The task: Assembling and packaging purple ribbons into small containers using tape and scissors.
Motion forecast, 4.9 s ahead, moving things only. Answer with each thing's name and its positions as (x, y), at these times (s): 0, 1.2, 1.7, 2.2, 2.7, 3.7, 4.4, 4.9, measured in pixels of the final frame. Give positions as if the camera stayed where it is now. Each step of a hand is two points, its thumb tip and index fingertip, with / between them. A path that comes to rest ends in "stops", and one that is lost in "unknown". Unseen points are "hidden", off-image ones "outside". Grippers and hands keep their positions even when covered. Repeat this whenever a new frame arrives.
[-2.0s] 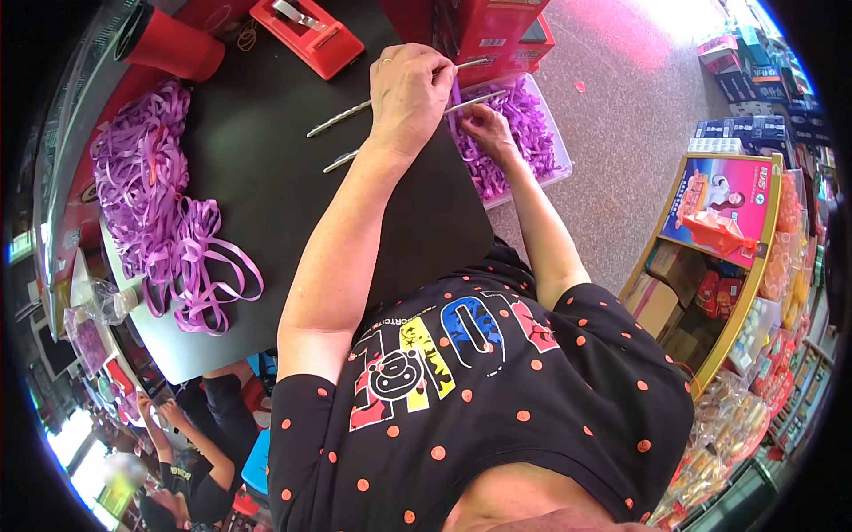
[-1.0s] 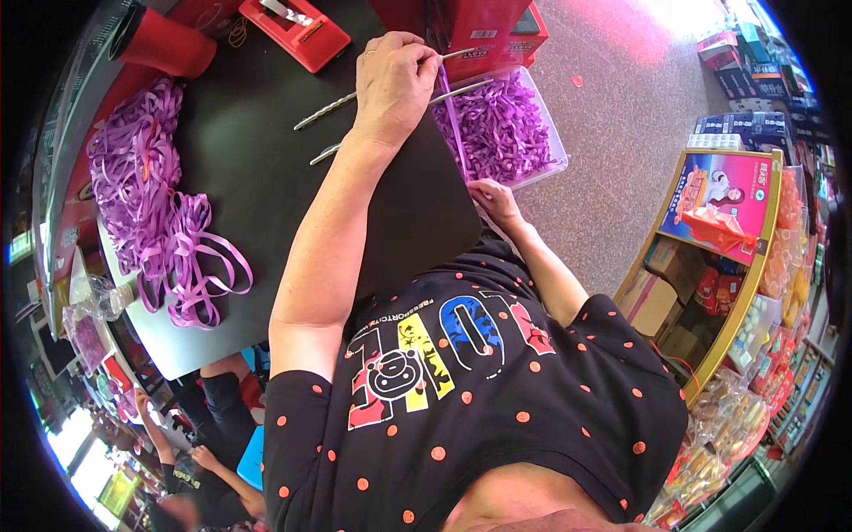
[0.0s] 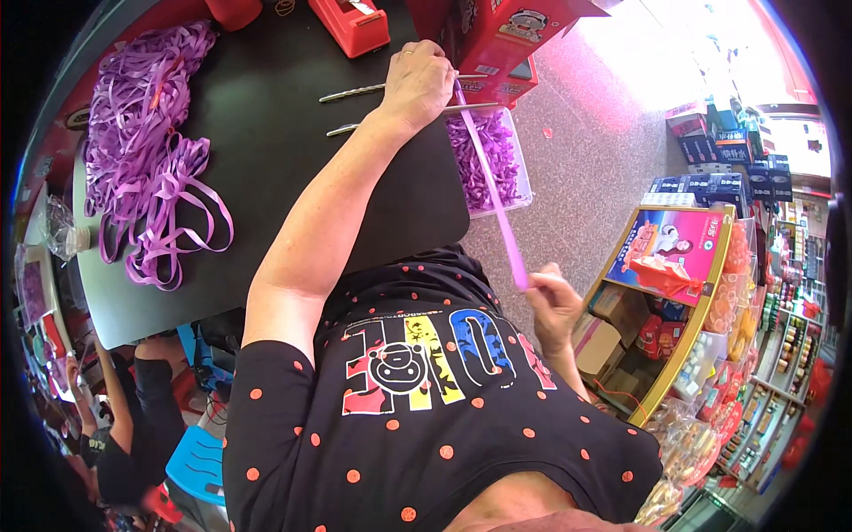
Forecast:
purple ribbon loop: (489, 180) (458, 99) (458, 121) (481, 140) (458, 68) (460, 97) (459, 94) (464, 91)
left hand: (452, 72)/(446, 73) (438, 83)/(448, 71) (439, 84)/(450, 75) (439, 83)/(450, 75) (439, 84)/(443, 76) (491, 139)/(502, 153) (450, 97)/(476, 104) (457, 99)/(484, 111)
right hand: (528, 287)/(531, 277) (455, 3)/(426, 11) (482, 173)/(467, 162) (557, 194)/(529, 165) (500, 7)/outside (488, 105)/(481, 102) (469, 56)/(468, 51) outside/(376, 6)

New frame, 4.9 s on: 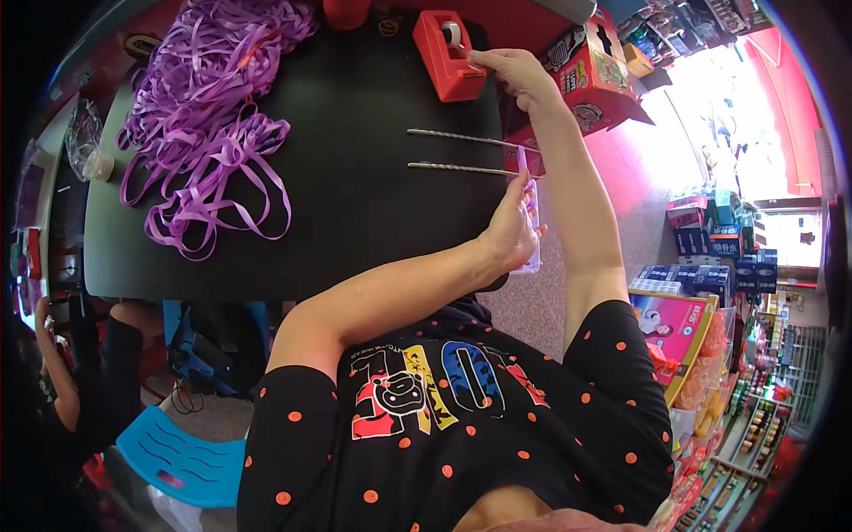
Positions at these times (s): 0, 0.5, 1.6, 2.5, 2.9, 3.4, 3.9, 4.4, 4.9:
piece of clear tape: (463, 51) (477, 50) (476, 70) (518, 149) (536, 201) (538, 201) (539, 200) (530, 178) (520, 156)
left hand: (520, 167)/(529, 181) (523, 170)/(527, 184) (520, 167)/(529, 177) (525, 177)/(532, 182) (539, 196)/(527, 177) (537, 199)/(523, 174) (540, 202)/(528, 177) stops
right hand: (471, 52)/(470, 60) (488, 48)/(488, 57) (485, 86)/(491, 83) (526, 145)/(519, 143) (544, 203)/(543, 200) (563, 206)/(551, 200) (544, 214)/(542, 200) (565, 210)/(562, 206) (524, 158)/(524, 162)

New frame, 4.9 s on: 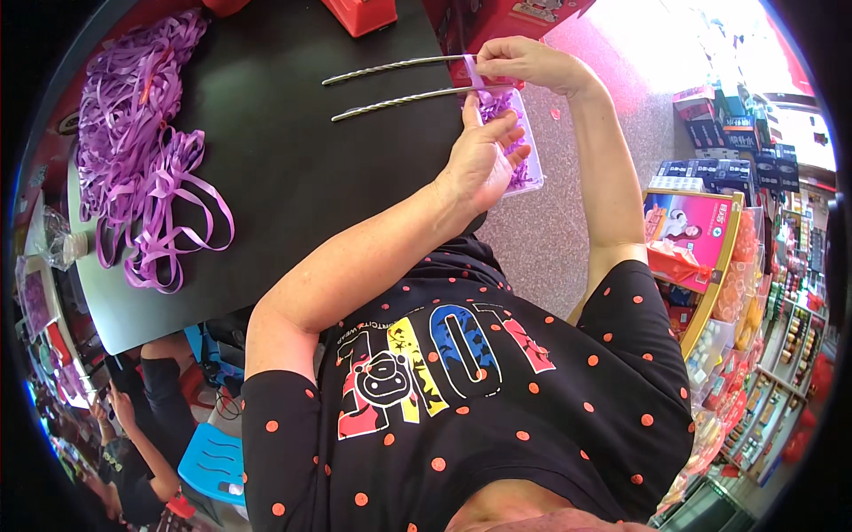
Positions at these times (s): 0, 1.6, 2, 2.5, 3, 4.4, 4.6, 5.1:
right hand: (479, 68)/(483, 72) (476, 77)/(461, 80) (488, 71)/(475, 76) (507, 67)/(492, 75) (464, 83)/(450, 84) (477, 76)/(491, 77) (482, 76)/(491, 77) (486, 71)/(488, 72)

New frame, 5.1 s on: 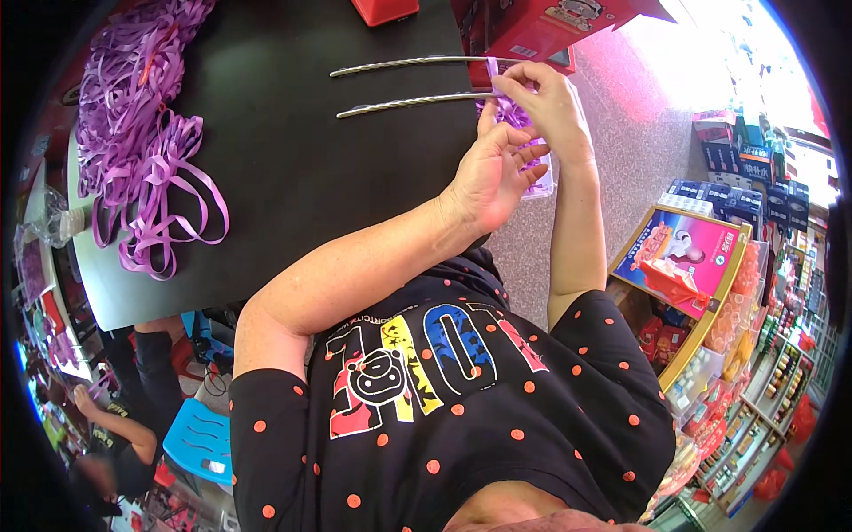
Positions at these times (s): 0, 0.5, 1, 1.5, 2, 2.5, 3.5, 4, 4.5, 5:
purple ribbon loop: hidden hidden hidden hidden (152, 203) (171, 243) (198, 231) (403, 190) (611, 129) (494, 77)
left hand: (527, 138)/(502, 96) (511, 154)/(509, 115) (170, 264)/(153, 244) (159, 284)/(181, 292) (163, 262)/(185, 276) (182, 276)/(192, 276) (154, 222)/(156, 196) (447, 149)/(459, 127) (634, 89)/(623, 89) (512, 40)/(512, 30)
right hand: (508, 77)/(511, 77) (501, 63)/(498, 58) (560, 76)/(560, 75) (249, 102)/(232, 101) (158, 167)/(162, 150) (194, 255)/(202, 241) (441, 185)/(427, 154) (485, 143)/(457, 174) (633, 120)/(614, 120) (513, 80)/(495, 83)

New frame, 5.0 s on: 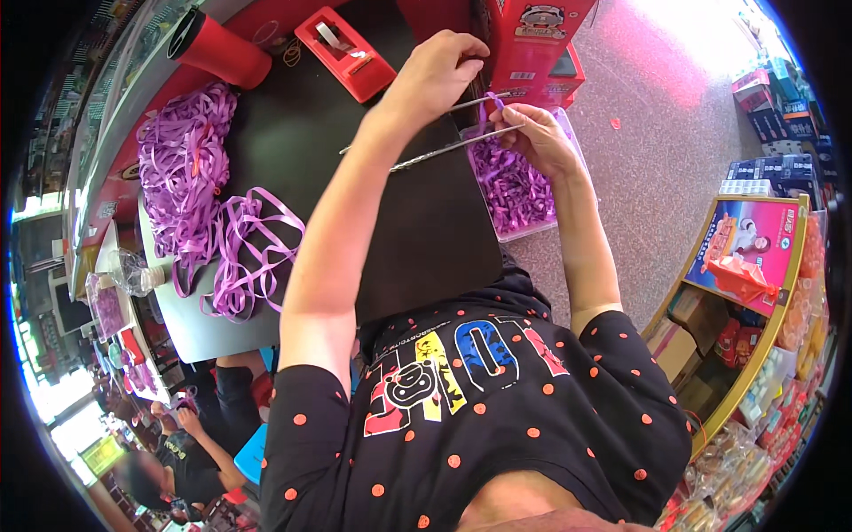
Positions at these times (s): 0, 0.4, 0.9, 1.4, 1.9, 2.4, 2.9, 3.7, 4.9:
purple ribbon loop: (490, 112) (483, 112) (477, 114) (479, 118) (478, 120) (483, 125) (482, 130) (485, 147) (529, 222)
left hand: (487, 74)/(487, 62) (482, 94)/(478, 88) (472, 96)/(469, 89) (474, 101)/(469, 97) (474, 101)/(468, 97) (474, 101)/(470, 95) (475, 101)/(468, 94) (479, 98)/(470, 91) (476, 89)/(471, 89)
right hand: (508, 109)/(493, 117) (494, 111)/(478, 119) (490, 111)/(473, 120) (488, 107)/(481, 100) (480, 113)/(475, 107) (494, 148)/(495, 142) (494, 153)/(494, 149) (493, 195)/(501, 190) (562, 338)/(567, 330)

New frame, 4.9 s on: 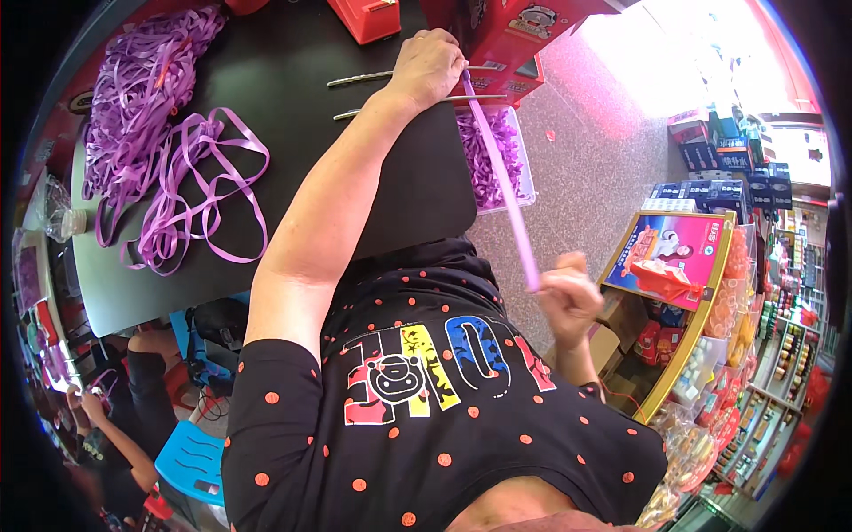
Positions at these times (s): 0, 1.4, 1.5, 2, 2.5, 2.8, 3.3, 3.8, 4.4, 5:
purple ribbon loop: (502, 180) (462, 108) (468, 131) (491, 122) (467, 75) (469, 87) (471, 78) stops
left hand: (463, 63)/(455, 63) (450, 76)/(458, 67) (449, 75)/(457, 65) (451, 74)/(459, 65) (454, 74)/(453, 66) (453, 73)/(452, 65) (496, 90)/(500, 98) (465, 85)/(494, 87) (460, 88)/(483, 99) (467, 86)/(485, 98)
right hand: (535, 288)/(542, 277) (476, 152)/(463, 142) (502, 184)/(488, 170) (598, 168)/(557, 124) (498, 25)/(470, 17) (503, 101)/(478, 94) (514, 100)/(492, 95) (513, 89)/(492, 91) outside outside

